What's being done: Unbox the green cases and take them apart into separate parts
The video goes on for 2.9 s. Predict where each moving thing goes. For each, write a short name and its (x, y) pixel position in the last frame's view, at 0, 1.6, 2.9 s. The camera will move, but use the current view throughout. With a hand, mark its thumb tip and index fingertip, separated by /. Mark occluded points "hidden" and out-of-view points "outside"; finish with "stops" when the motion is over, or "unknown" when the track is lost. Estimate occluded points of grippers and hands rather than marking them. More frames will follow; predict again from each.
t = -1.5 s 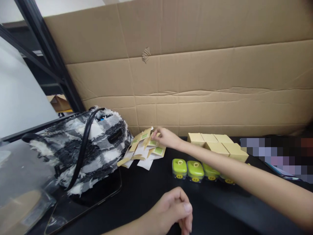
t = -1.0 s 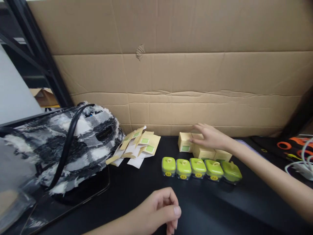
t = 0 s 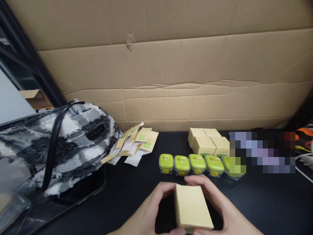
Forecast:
tan carton with green label: (193, 208) (184, 212) (192, 206)
left hand: (182, 234)/(180, 189) outside/(174, 189) (168, 190)/(172, 183)
right hand: (190, 231)/(183, 182) outside/(188, 215) (195, 198)/(180, 200)

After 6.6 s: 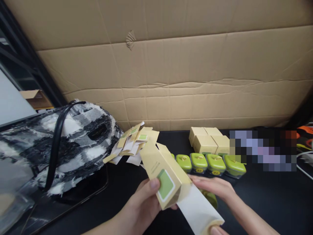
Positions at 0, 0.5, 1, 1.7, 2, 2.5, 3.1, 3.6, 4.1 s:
tan carton with green label: (169, 180) (176, 198) (174, 175) (139, 133) (133, 135) (133, 131) stops
tan carton with green label: (198, 133) (198, 133) (198, 133) (198, 133) (198, 133) (198, 133) (198, 133) (194, 136) (185, 134)
left hand: (161, 177)/(175, 174) (181, 194)/(179, 179) (161, 187)/(165, 176) (161, 184)/(173, 193) (164, 186)/(174, 196) (168, 190)/(175, 199) (181, 201)/(180, 206) (185, 207)/(180, 207) (184, 206)/(179, 204)

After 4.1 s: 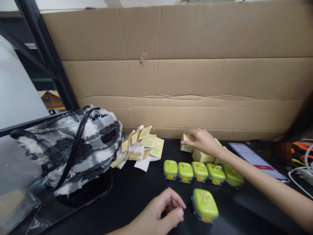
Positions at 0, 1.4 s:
tan carton with green label: (189, 142) (191, 210)
left hand: (188, 211)/(183, 210) outside/(188, 197)
right hand: (184, 139)/(183, 133) (206, 229)/(190, 200)

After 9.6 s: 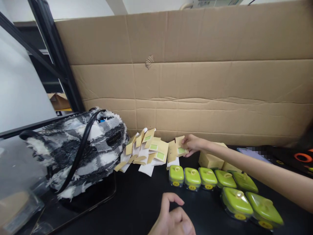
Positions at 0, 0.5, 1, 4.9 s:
tan carton with green label: (177, 150) (170, 155) (173, 152) (173, 152)
tan carton with green label: (210, 160) (210, 160) (210, 160) (217, 209)
left hand: (192, 221)/(181, 208) (192, 224)/(182, 209) outside/(190, 230) (191, 213)/(182, 217)
right hand: (176, 146)/(176, 146) (172, 158)/(173, 158) (191, 140)/(195, 142) unknown

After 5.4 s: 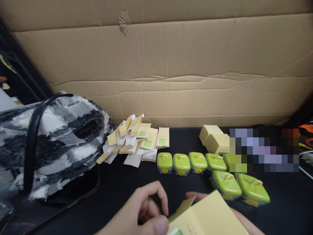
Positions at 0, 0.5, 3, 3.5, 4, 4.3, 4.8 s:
tan carton with green label: (205, 218) (183, 217) (182, 195) (180, 201) (190, 181) (188, 124) (178, 138)
green-lidded clear case: hidden (198, 187) (205, 184) stops
left hand: (174, 220)/(165, 214) (156, 225)/(151, 196) (179, 214)/(186, 201) (186, 226)/(191, 196) outside/(189, 211) (173, 204)/(184, 214) (176, 207)/(184, 220)

